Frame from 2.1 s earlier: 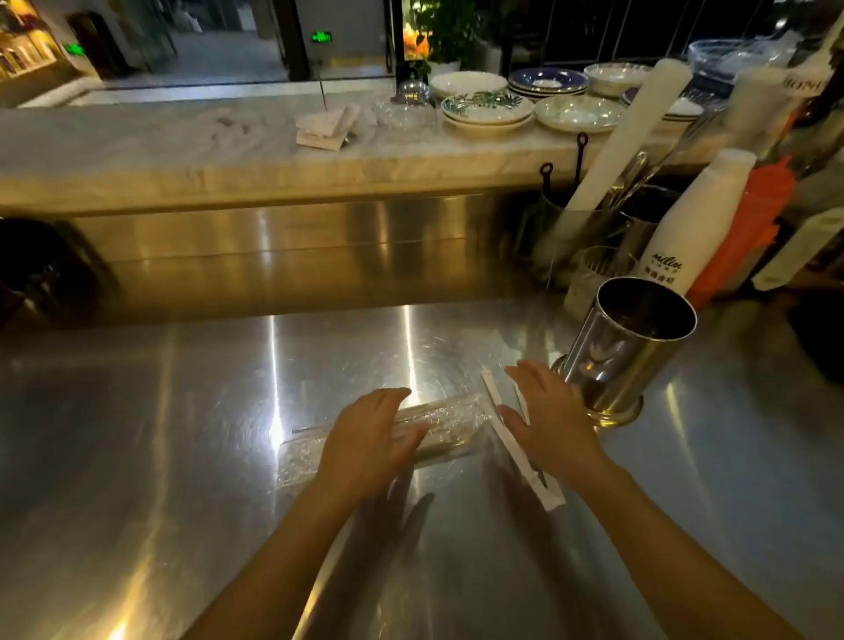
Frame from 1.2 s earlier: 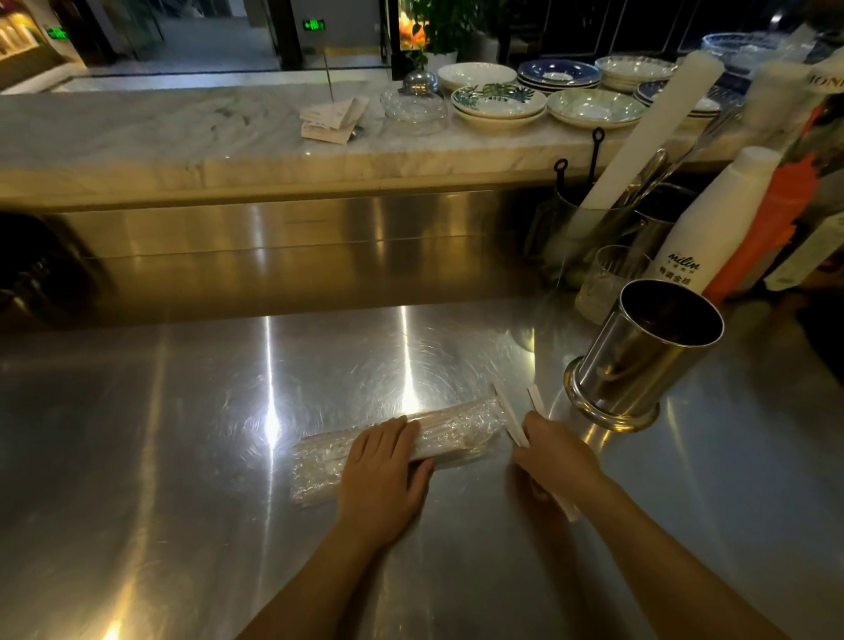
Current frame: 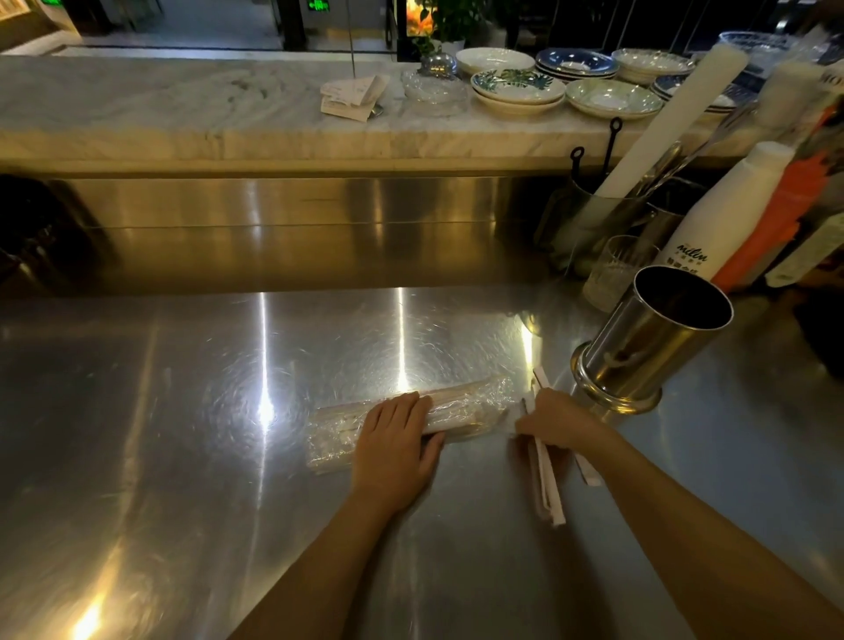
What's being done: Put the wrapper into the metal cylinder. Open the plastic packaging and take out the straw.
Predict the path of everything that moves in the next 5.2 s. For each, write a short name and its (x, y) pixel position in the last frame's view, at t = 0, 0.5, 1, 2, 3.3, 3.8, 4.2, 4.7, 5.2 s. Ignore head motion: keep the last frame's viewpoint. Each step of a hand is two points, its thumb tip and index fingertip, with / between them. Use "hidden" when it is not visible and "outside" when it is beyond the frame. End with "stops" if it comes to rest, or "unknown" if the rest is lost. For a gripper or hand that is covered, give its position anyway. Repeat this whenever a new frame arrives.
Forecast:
white paper-wrapped straw: (545, 462) (640, 280) (687, 295) (641, 288) hidden hidden hidden hidden hidden
white paper-wrapped straw: (570, 435) (570, 435) (570, 435) (572, 428) (715, 280) hidden hidden hidden hidden
clear plastic packaging: (409, 421) (408, 421) (405, 423) (409, 423) (407, 422) (409, 424) (415, 446) (411, 471) (406, 480)
bundle of paper-wrapped straws: (409, 421) (408, 421) (405, 423) (409, 423) (407, 422) (409, 424) (416, 449) (412, 474) (404, 491)
left hand: (442, 433)/(428, 404) (440, 433)/(426, 404) (440, 435)/(423, 407) (439, 436)/(423, 408) (442, 433)/(423, 409) (442, 433)/(425, 408) (441, 437)/(436, 420) (393, 467)/(398, 420) (393, 510)/(403, 479)
right hand: (514, 422)/(528, 422) (645, 261)/(641, 269) (680, 280)/(689, 287) (544, 386)/(547, 378) (699, 254)/(705, 263) (659, 273)/(658, 275) (490, 376)/(490, 370) (428, 441)/(437, 426) (440, 455)/(445, 453)

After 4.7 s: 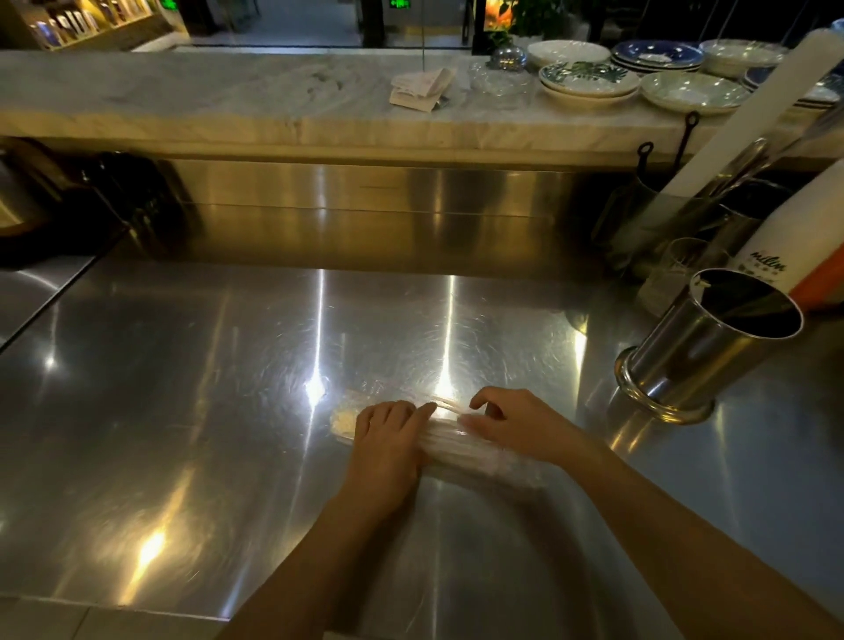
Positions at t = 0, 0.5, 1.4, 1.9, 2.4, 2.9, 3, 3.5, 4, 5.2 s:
clear plastic packaging: (438, 443) (432, 451) (452, 445) (463, 429) (467, 419) (473, 401) (476, 398) (480, 386) (479, 363) (454, 381)
bundle of paper-wrapped straws: (438, 446) (429, 461) (452, 466) (455, 470) (459, 476) (461, 476) (460, 485) (452, 482) (450, 465) (448, 470)
left hand: (421, 439)/(430, 396) (418, 478)/(430, 451) (467, 493)/(458, 443) (479, 477)/(468, 442) (472, 472)/(467, 460) (479, 467)/(466, 468) (481, 466)/(467, 467) (476, 485)/(477, 461) (480, 506)/(467, 487) (526, 251)/(543, 203)
right hand: (457, 419)/(467, 407) (467, 435)/(473, 435) (472, 435)/(485, 431) (496, 386)/(518, 406) (512, 371)/(514, 371) (519, 329)/(528, 346) (526, 317)/(532, 336) (536, 289)/(545, 305) (556, 258)/(561, 282) (513, 254)/(513, 258)

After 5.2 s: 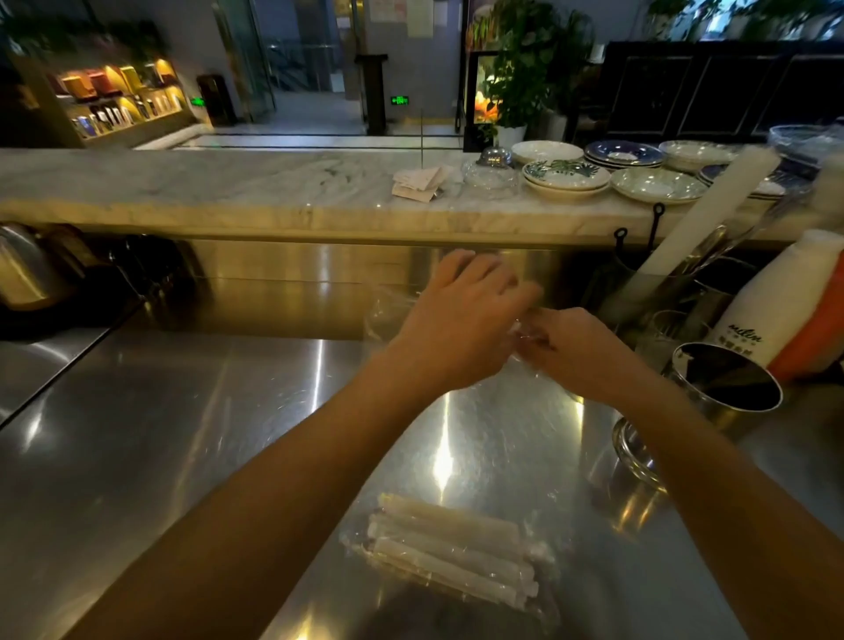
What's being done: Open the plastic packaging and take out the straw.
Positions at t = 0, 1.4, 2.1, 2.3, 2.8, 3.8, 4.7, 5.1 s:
clear plastic packaging: (455, 455) (459, 414) (455, 411) (438, 390) (447, 352) (402, 375) (460, 405) (461, 388)
bundle of paper-wrapped straws: (451, 550) (453, 542) (470, 543) (480, 537) (530, 458) (476, 445) (557, 467) (517, 432)
left hand: (518, 332)/(530, 290) (579, 260)/(555, 275) (595, 320)/(586, 325) (576, 288)/(582, 289) (541, 236)/(542, 208) (483, 311)/(483, 313) (391, 310)/(401, 308) (375, 302)/(384, 300)
right hand: (506, 333)/(507, 337) (541, 358)/(537, 363) (558, 352)/(554, 360) (564, 361)/(555, 365) (575, 369)/(570, 374) (561, 413)/(555, 406) (622, 357)/(615, 369) (614, 337)/(608, 341)

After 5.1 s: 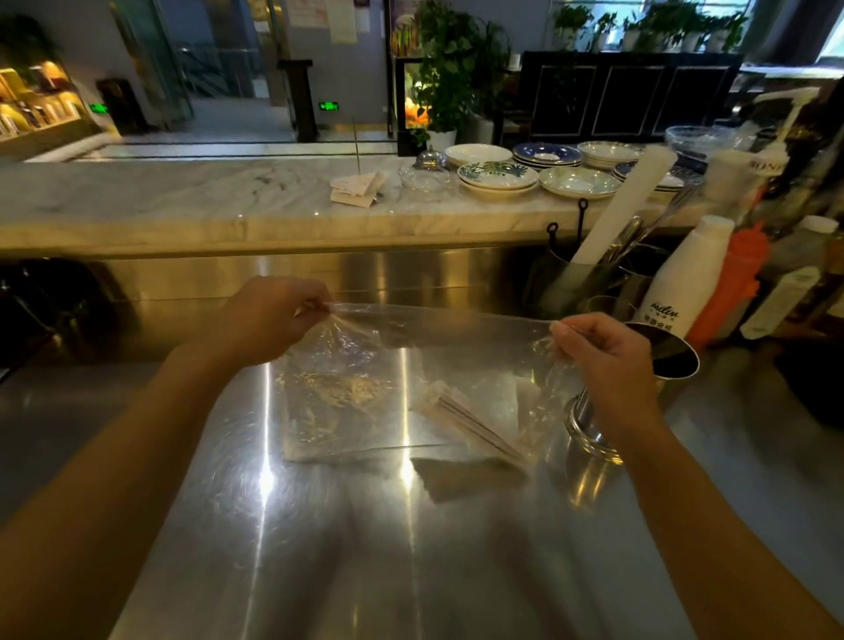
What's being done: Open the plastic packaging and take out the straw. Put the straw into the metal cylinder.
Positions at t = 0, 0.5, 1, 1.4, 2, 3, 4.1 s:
clear plastic packaging: (419, 389) (437, 372) (432, 389) (433, 397) (419, 415) (433, 299) outside
bundle of paper-wrapped straws: (477, 425) (489, 439) (465, 450) (475, 452) (447, 481) (485, 383) outside
left hand: (324, 311)/(333, 309) (343, 287)/(352, 284) (330, 322)/(338, 306) (429, 345)/(434, 310) (430, 330)/(430, 331) (524, 229)/(518, 235) outside
right hand: (556, 325)/(551, 328) (605, 302)/(604, 305) (562, 325)/(559, 327) (531, 333)/(525, 330) (569, 344)/(566, 345) (568, 419)/(573, 405) outside

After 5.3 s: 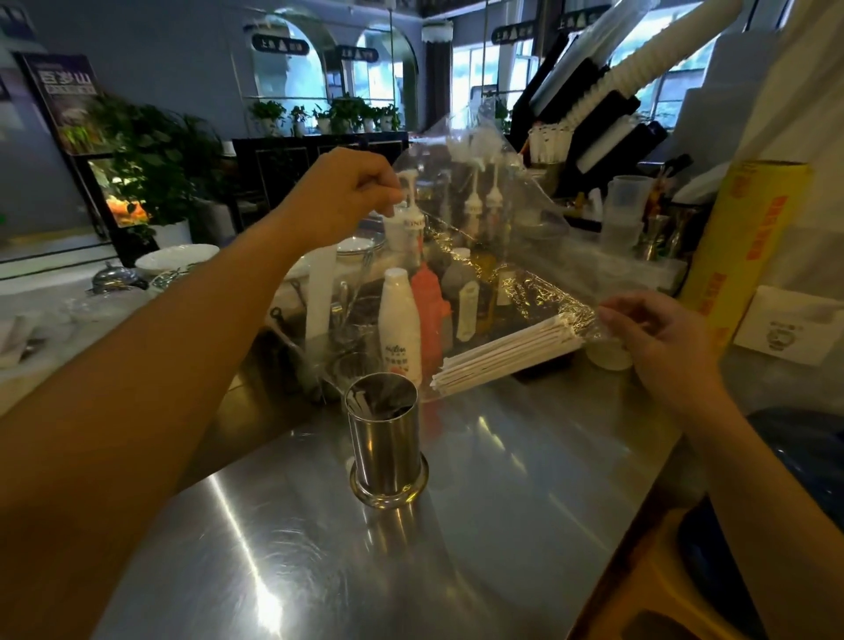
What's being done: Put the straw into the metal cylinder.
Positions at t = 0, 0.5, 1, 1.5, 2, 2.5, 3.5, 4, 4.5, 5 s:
clear plastic packaging: (455, 271) (410, 269) (391, 266) (364, 263) (292, 263) (267, 259) (275, 213) (225, 309) (98, 589) outside
bundle of paper-wrapped straws: (506, 355) (449, 373) (425, 382) (410, 377) (385, 370) (373, 394) (365, 400) stops
left hand: (397, 191)/(398, 197) (357, 206)/(360, 212) (334, 219)/(338, 223) (296, 234)/(298, 239) (208, 254)/(214, 259) (188, 253)/(193, 259) (179, 237)/(184, 239) (121, 273)/(131, 283) (36, 564)/(44, 578) outside
right hand: (600, 311)/(595, 298) (568, 290)/(563, 275) (550, 291)/(556, 270) (485, 299)/(477, 287) (416, 232)/(411, 236) (401, 212)/(396, 218) (425, 160)/(427, 169) (395, 194)/(398, 213) (289, 417)/(296, 401) (303, 532)/(305, 526)

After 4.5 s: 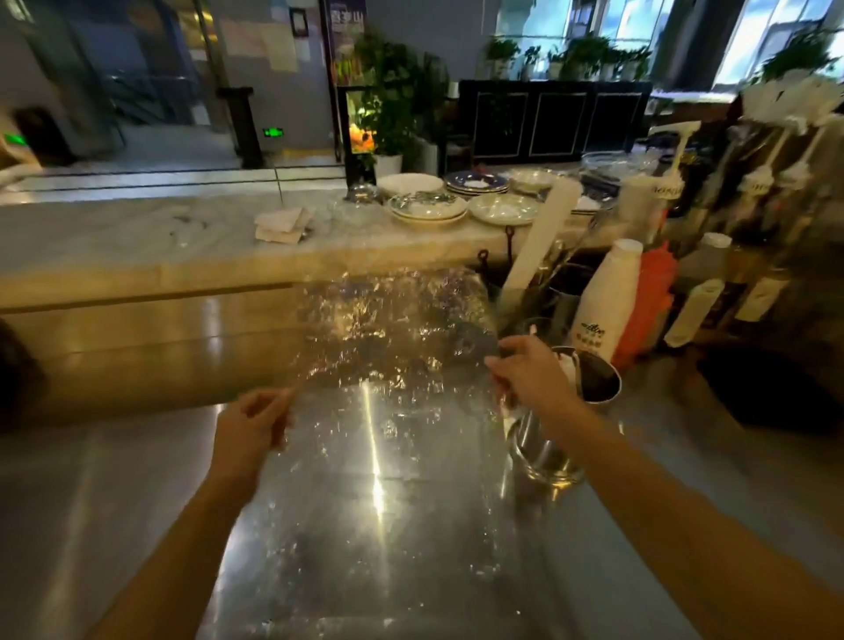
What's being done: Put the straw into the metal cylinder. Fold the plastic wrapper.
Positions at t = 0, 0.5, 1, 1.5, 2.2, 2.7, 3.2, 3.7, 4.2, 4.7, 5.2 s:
clear plastic packaging: (389, 449) (369, 521) (401, 443) (401, 443) (401, 443) (401, 443) (366, 559) (359, 563) (362, 567) (351, 601) (366, 607)
bundle of paper-wrapped straws: (567, 371) (567, 371) (567, 371) (553, 357) (577, 372) (572, 379) stops
left hand: (291, 392)/(295, 405) (292, 508)/(290, 521) (386, 426)/(378, 417) (558, 358)/(548, 320) (576, 407)/(578, 365) (422, 413)/(414, 382) (291, 533)/(286, 524) (281, 513)/(281, 520) (284, 542)/(294, 536) (254, 539)/(272, 535) (294, 525)/(296, 522)
right hand: (486, 358)/(496, 345) (456, 463)/(458, 458) (468, 415)/(464, 402) (542, 348)/(542, 322) (570, 384)/(563, 380) (465, 383)/(461, 371) (449, 476)/(462, 459) (448, 470)/(452, 475) (461, 499)/(449, 487) (480, 485)/(473, 491) (492, 477)/(471, 478)

